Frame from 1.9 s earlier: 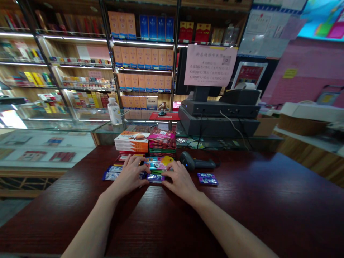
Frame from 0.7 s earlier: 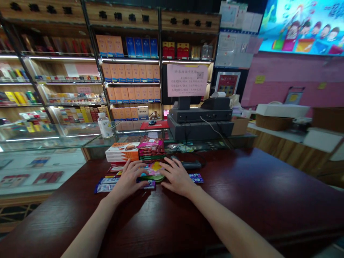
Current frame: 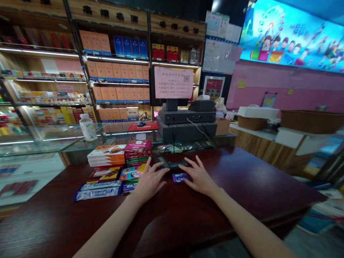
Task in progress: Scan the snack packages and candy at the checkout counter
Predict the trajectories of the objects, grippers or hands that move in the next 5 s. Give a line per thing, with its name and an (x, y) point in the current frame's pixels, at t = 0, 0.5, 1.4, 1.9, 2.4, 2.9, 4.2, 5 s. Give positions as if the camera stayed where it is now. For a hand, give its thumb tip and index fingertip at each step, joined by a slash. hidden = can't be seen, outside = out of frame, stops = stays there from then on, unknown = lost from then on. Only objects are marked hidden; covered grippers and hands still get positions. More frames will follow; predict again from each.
purple gum pack: (181, 180) (181, 180) (179, 178) (161, 169) (145, 167) (146, 165) (149, 168) (143, 166)
left hand: (165, 181)/(170, 170) (174, 182)/(180, 173) (171, 180)/(176, 168) (152, 171)/(154, 162) (138, 170)/(139, 164) (139, 169)/(143, 165) (139, 171)/(142, 167) (134, 168)/(138, 166)
right hand: (185, 178)/(179, 166) (188, 180)/(181, 171) (187, 179)/(180, 167) (169, 170)/(163, 159) (156, 167)/(149, 164) (156, 166)/(149, 163) (158, 167)/(153, 160) (168, 167)/(163, 156)

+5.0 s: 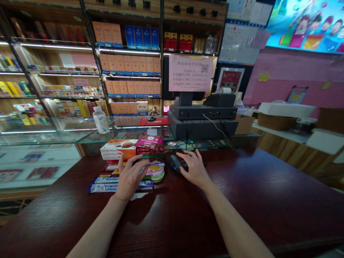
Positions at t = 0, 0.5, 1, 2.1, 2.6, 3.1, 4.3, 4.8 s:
purple gum pack: (155, 164) (152, 163) (150, 161) (143, 158) (144, 158) (144, 158) (147, 160) (151, 163)
black handheld barcode scanner: (181, 164) (181, 164) (180, 161) (171, 170) (170, 171) (169, 172) (182, 167) (183, 168)
left hand: (147, 166)/(150, 164) (142, 166)/(147, 162) (141, 164)/(144, 161) (134, 162)/(136, 159) (134, 162)/(136, 158) (134, 162)/(136, 158) (138, 164)/(140, 161) (142, 167)/(145, 165)
right hand: (182, 166)/(176, 155) (187, 169)/(180, 159) (185, 165)/(179, 156) (177, 175)/(170, 159) (175, 177)/(171, 156) (175, 178)/(170, 157) (191, 171)/(181, 158) (179, 164)/(173, 155)

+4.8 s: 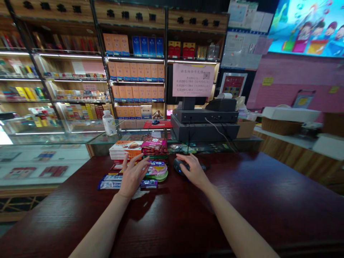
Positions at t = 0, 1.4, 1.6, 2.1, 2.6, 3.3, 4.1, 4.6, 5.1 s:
purple gum pack: (156, 163) (147, 180) (148, 181) (148, 181) (154, 182) stops
left hand: (148, 166)/(151, 164) (139, 181)/(143, 177) (139, 182)/(143, 178) (139, 183)/(143, 179) (140, 181)/(144, 175) (156, 173)/(163, 170) (190, 179)/(193, 178) (190, 181)/(194, 178) (186, 176)/(188, 174)
right hand: (182, 164)/(176, 156) (157, 183)/(154, 169) (158, 183)/(154, 169) (158, 184)/(154, 169) (161, 180)/(156, 168) (195, 172)/(187, 163) (205, 180)/(197, 168) (203, 181)/(197, 170) (201, 178)/(199, 165)

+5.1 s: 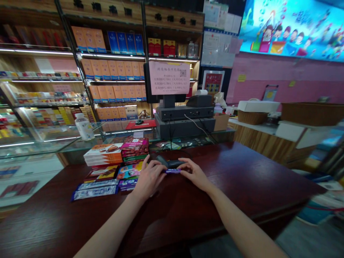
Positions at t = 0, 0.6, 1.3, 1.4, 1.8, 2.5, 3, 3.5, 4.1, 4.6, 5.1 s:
purple gum pack: (172, 171) (155, 167) (148, 163) (148, 162) (148, 163) (143, 167) (139, 166) (137, 165) (133, 166) stops
black handheld barcode scanner: (168, 163) (168, 163) (168, 163) (168, 163) (168, 163) (168, 163) (168, 165) (167, 165) (165, 166) (157, 170) (154, 173)
left hand: (166, 173)/(167, 170) (145, 170)/(148, 166) (138, 165)/(139, 162) (140, 167)/(140, 161) (139, 169)/(141, 162) (135, 169)/(138, 166) (130, 169)/(133, 166) (130, 169)/(131, 167) (127, 168)/(129, 162) stops
right hand: (180, 172)/(178, 160) (162, 168)/(161, 159) (154, 166)/(152, 162) (155, 165)/(153, 161) (155, 165)/(153, 162) (157, 168)/(155, 158) (181, 166)/(172, 152) (176, 168)/(168, 155) (175, 169)/(167, 155) (168, 174)/(160, 154) (165, 175)/(156, 157)

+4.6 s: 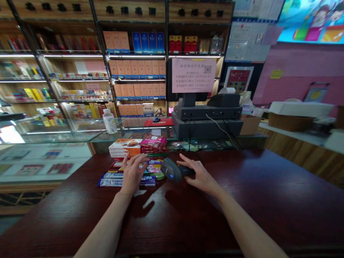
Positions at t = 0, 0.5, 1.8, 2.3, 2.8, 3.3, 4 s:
black handheld barcode scanner: (176, 171) (172, 172) (172, 174) (172, 174) (171, 175) (187, 168) (190, 166)
right hand: (187, 176)/(180, 154) (184, 177)/(176, 157) (182, 179)/(174, 159) (182, 178)/(174, 159) (182, 179)/(173, 161) (197, 172)/(188, 154) (201, 172)/(191, 156)

